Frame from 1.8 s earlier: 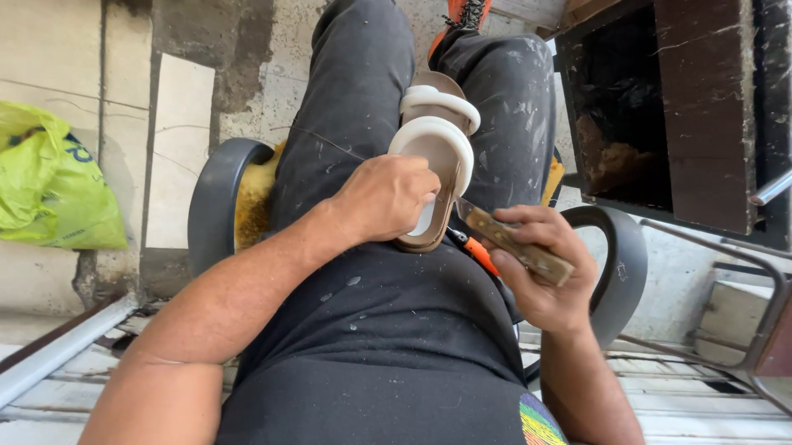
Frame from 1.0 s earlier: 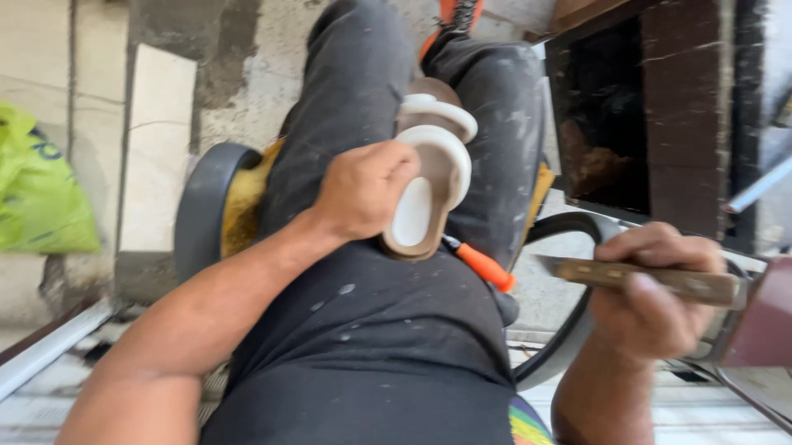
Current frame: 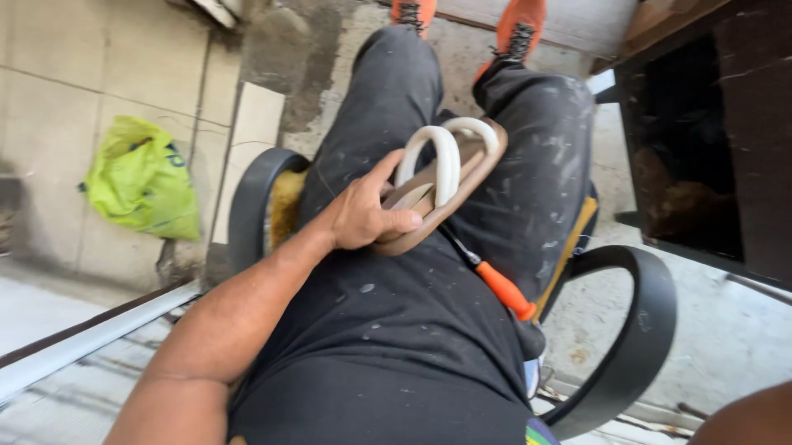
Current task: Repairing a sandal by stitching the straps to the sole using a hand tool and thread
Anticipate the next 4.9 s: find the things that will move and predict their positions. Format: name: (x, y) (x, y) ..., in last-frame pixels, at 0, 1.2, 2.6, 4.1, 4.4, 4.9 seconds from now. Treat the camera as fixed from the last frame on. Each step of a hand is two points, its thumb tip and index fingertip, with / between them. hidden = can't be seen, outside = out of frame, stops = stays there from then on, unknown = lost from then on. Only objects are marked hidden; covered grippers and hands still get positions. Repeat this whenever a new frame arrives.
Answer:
brown sandal with white straps: (443, 183) (404, 142) (391, 186) (424, 172) (422, 169) (404, 99)
orange-handled stitching awl: (493, 278) (493, 278) (493, 278) (481, 275) (489, 283) (517, 280)
left hand: (423, 218)/(404, 143) (405, 128)/(388, 124) (200, 96)/(203, 96) (417, 201)/(441, 126) (423, 194)/(427, 126) (402, 115)/(387, 95)

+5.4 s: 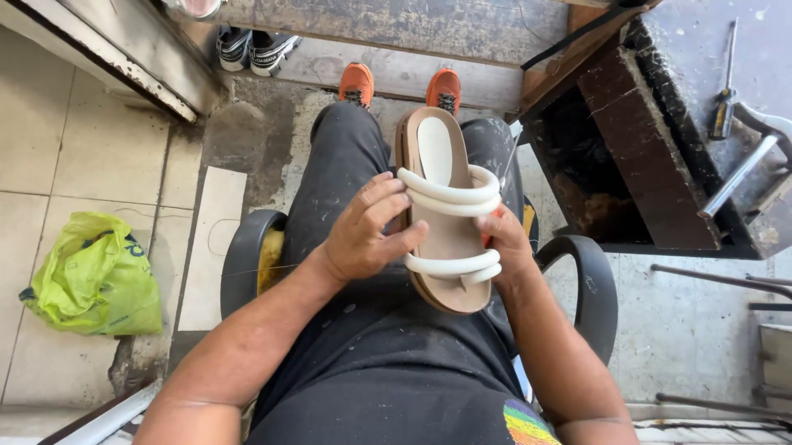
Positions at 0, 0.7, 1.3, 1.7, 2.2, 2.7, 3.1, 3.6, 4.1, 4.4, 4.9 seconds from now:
brown sandal with white straps: (448, 213) (428, 178) (414, 187) (412, 188) (412, 188) (418, 189) (451, 203) (457, 217) stops
orange-handled stitching awl: (497, 213) (484, 220) (459, 206) (455, 227) (449, 229) (471, 222) (533, 244) (541, 242) (525, 227) (520, 225) (515, 224)
left hand: (413, 216)/(430, 228) (432, 201)/(430, 140) (423, 168)/(414, 149) (418, 167)/(412, 149) (420, 167)/(413, 151) (425, 179)/(416, 156) (442, 184)/(455, 172) (443, 195)/(474, 161) (442, 198)/(471, 166) (437, 190)/(468, 164) (437, 191)/(469, 162)
right hand: (470, 200)/(463, 205) (433, 218)/(466, 224) (440, 217)/(452, 204) (449, 239)/(457, 205) (441, 239)/(451, 205) (466, 235)/(470, 199) (529, 255)/(522, 221) (536, 247)/(527, 215) (519, 227)/(511, 200) (514, 223)/(506, 197) (509, 222)/(503, 198)

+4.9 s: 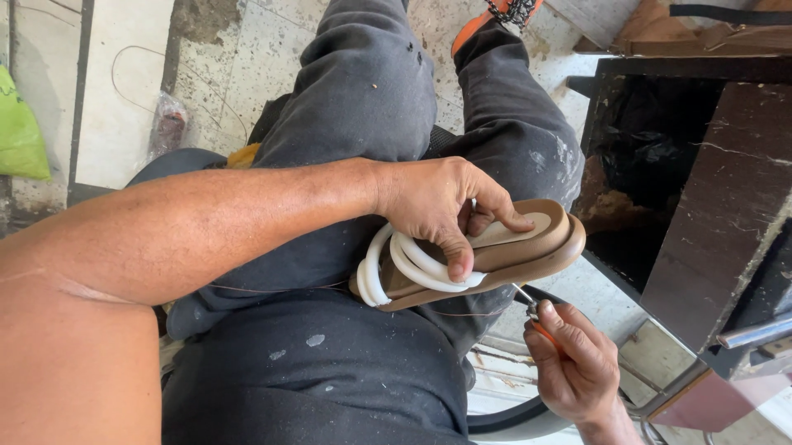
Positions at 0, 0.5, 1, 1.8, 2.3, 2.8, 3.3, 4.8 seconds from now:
brown sandal with white straps: (468, 257) (469, 256) (469, 255) (488, 271) (480, 277) (480, 277) (480, 277) (490, 295)
orange-handled stitching awl: (537, 324) (531, 316) (529, 318) (532, 303) (529, 287) (529, 287) (529, 287) (539, 288)
thin brown thread: (285, 289) (285, 289) (285, 289) (287, 286) (288, 284) outside (287, 306) (284, 255)
left hand: (463, 283)/(528, 230) (462, 281)/(526, 230) (464, 279)/(523, 229) (476, 330)/(507, 252) (249, 303)/(237, 294) outside outside (500, 327)/(528, 302)
right hand: (533, 334)/(545, 306) (526, 326)/(537, 301) (523, 328)/(535, 298) (526, 304)/(539, 297) (492, 352)/(515, 341) outside outside (535, 293)/(546, 285)

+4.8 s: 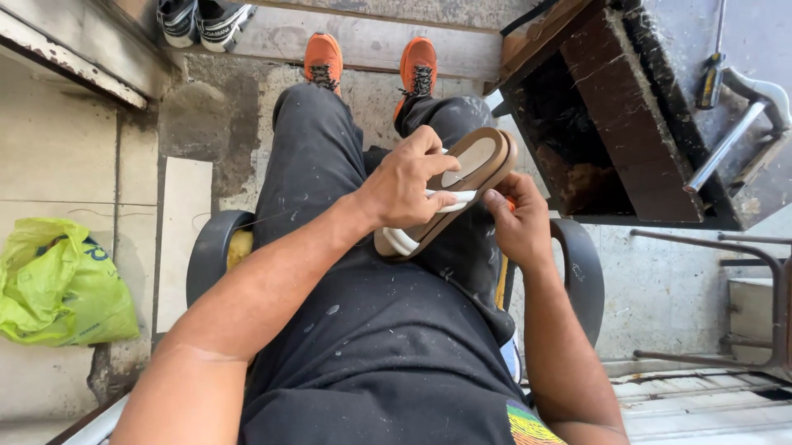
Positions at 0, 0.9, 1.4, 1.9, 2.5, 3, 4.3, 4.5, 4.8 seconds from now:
brown sandal with white straps: (448, 192) (409, 177) (399, 174) (405, 165) (405, 166) (406, 169) (400, 162) (400, 163) (393, 166)
orange-handled stitching awl: (507, 204) (581, 198) (628, 194) (562, 231) (488, 273) (459, 158) (582, 146) (576, 150) (680, 162)
thin brown thread: (303, 213) (287, 206) (481, 158) (349, 134) (343, 117) hidden (499, 145) (498, 145) (464, 141)
left hand: (457, 197)/(461, 168) (426, 197)/(387, 159) (409, 180)/(385, 154) (311, 141)/(295, 111) (428, 162)/(400, 131) (421, 174)/(417, 111) (413, 154)/(400, 97) (415, 154)/(405, 97) (409, 153)/(395, 96)
right hand: (491, 191)/(495, 183) (427, 171)/(457, 166) (535, 176)/(591, 185) (652, 254)/(678, 259) (472, 271)/(474, 250) (440, 159)/(452, 149) (574, 151)/(583, 146) (586, 155)/(585, 146) (650, 157)/(663, 160)

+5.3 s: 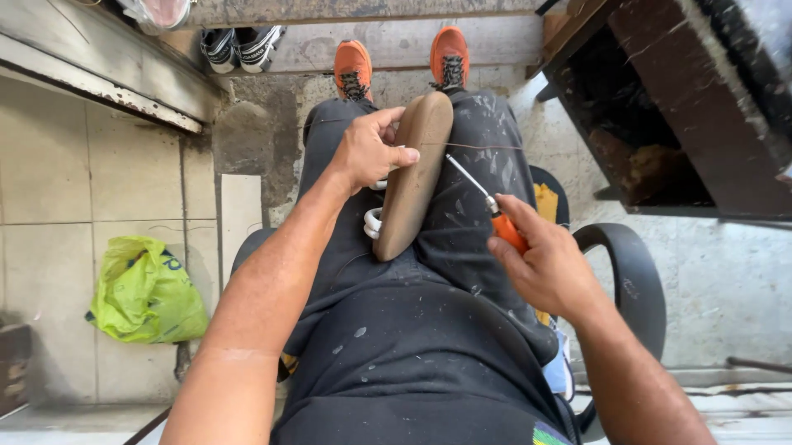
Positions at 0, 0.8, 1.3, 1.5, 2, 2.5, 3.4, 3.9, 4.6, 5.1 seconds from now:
brown sandal with white straps: (411, 177) (414, 174) (416, 177) (431, 183) (429, 186) (425, 178) (417, 172) (416, 172) (415, 170) (419, 176)
orange-handled stitching awl: (502, 224) (458, 218) (458, 220) (519, 229) (524, 218) (487, 193) (501, 194) hidden hidden (496, 197)
left hand: (416, 154)/(407, 114) (419, 159)/(411, 114) (418, 167)/(405, 116) (426, 192)/(438, 134) (422, 196)/(451, 142) (421, 199)/(448, 142) (410, 191)/(441, 140) (406, 188)/(444, 141) (407, 189)/(442, 137) (417, 190)/(448, 138)
right hand: (495, 238)/(497, 191) (456, 229)/(457, 193) (458, 233)/(459, 201) (514, 240)/(507, 209) (538, 234)/(516, 202) (519, 210)/(490, 183) (513, 209)/(476, 183) (495, 205)/(463, 182) (489, 205)/(467, 185) (487, 206)/(501, 206)

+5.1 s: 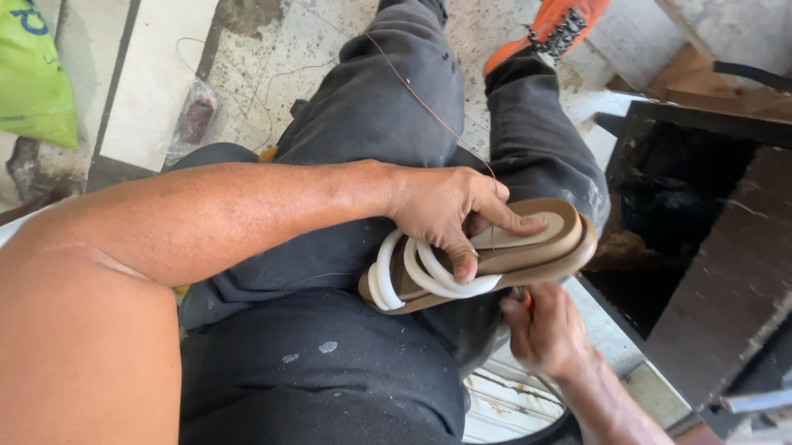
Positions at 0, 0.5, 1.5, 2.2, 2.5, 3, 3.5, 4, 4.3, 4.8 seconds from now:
brown sandal with white straps: (478, 256) (508, 364) (497, 409) (480, 309) (476, 309) (478, 285) (464, 248) stops
orange-handled stitching awl: (526, 298) hidden hidden hidden hidden (559, 386) (440, 365) (445, 382) stops
thin brown thread: (427, 109) (427, 109) hidden (328, 190) (328, 198) (528, 273) (543, 285) (537, 276) (531, 272) (530, 280)
left hand: (468, 283)/(542, 229) (496, 366)/(539, 359) (522, 399)/(505, 388) (473, 311)/(471, 290) (482, 344)/(462, 286) (479, 310)/(490, 252) (471, 280)/(494, 208) (472, 274)/(495, 201) (471, 275)/(492, 203) (474, 283)/(493, 199)
right hand: (511, 301)/(523, 308) (536, 337)/(539, 303) (531, 330)/(528, 316) (510, 318)/(522, 318) (490, 292)/(514, 294) (492, 323)/(535, 340) (449, 356)/(479, 332) (557, 308)/(578, 320) (552, 306)/(581, 313) (565, 309)/(589, 317)

